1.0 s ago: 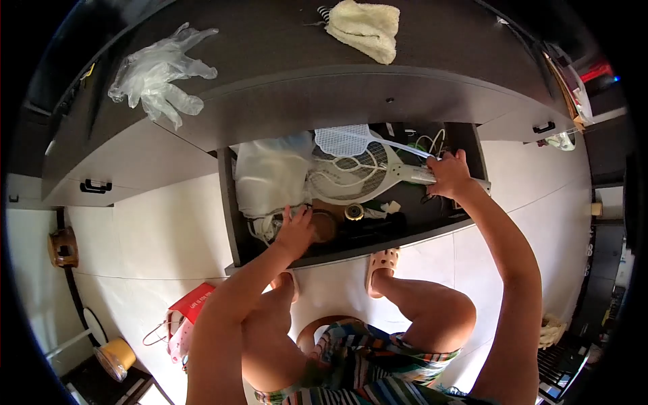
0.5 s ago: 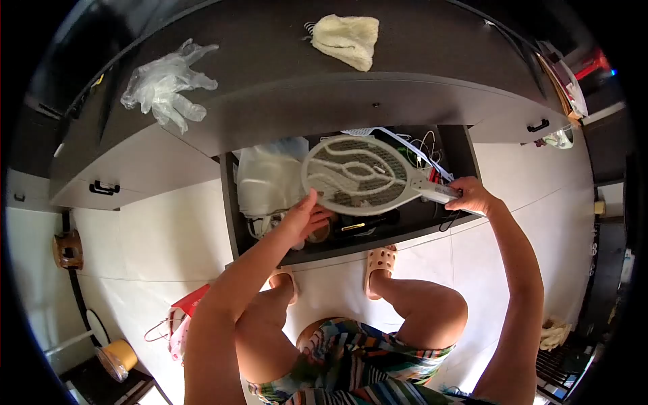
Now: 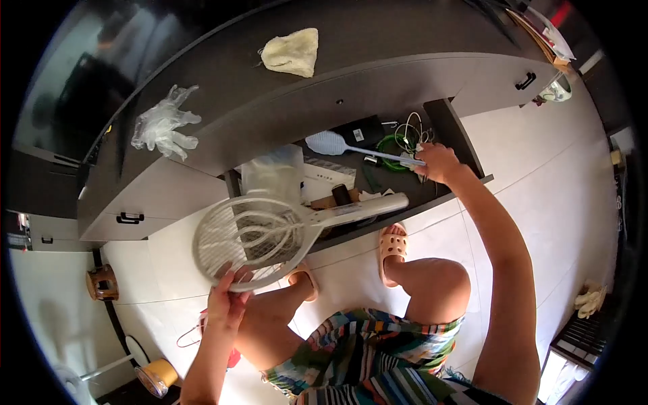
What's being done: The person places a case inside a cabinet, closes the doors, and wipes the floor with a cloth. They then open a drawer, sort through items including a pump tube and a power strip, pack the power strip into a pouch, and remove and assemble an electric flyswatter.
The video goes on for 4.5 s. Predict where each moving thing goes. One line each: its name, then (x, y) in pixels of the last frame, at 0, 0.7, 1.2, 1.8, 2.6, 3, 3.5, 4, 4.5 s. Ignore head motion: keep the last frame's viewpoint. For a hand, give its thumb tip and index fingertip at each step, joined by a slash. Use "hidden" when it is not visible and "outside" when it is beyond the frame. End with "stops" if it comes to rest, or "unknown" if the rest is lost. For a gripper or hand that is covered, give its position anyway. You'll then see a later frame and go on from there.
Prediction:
gray and white electric flyswatter: (299, 227) (324, 349) outside outside outside outside outside outside outside
light blue plastic flyswatter: (364, 151) (371, 258) stops
left hand: (230, 271)/(232, 261) (269, 385)/(281, 358) outside outside outside outside outside outside outside
right hand: (414, 167)/(419, 156) (449, 390)/(445, 337) outside outside outside outside outside outside outside/(269, 393)

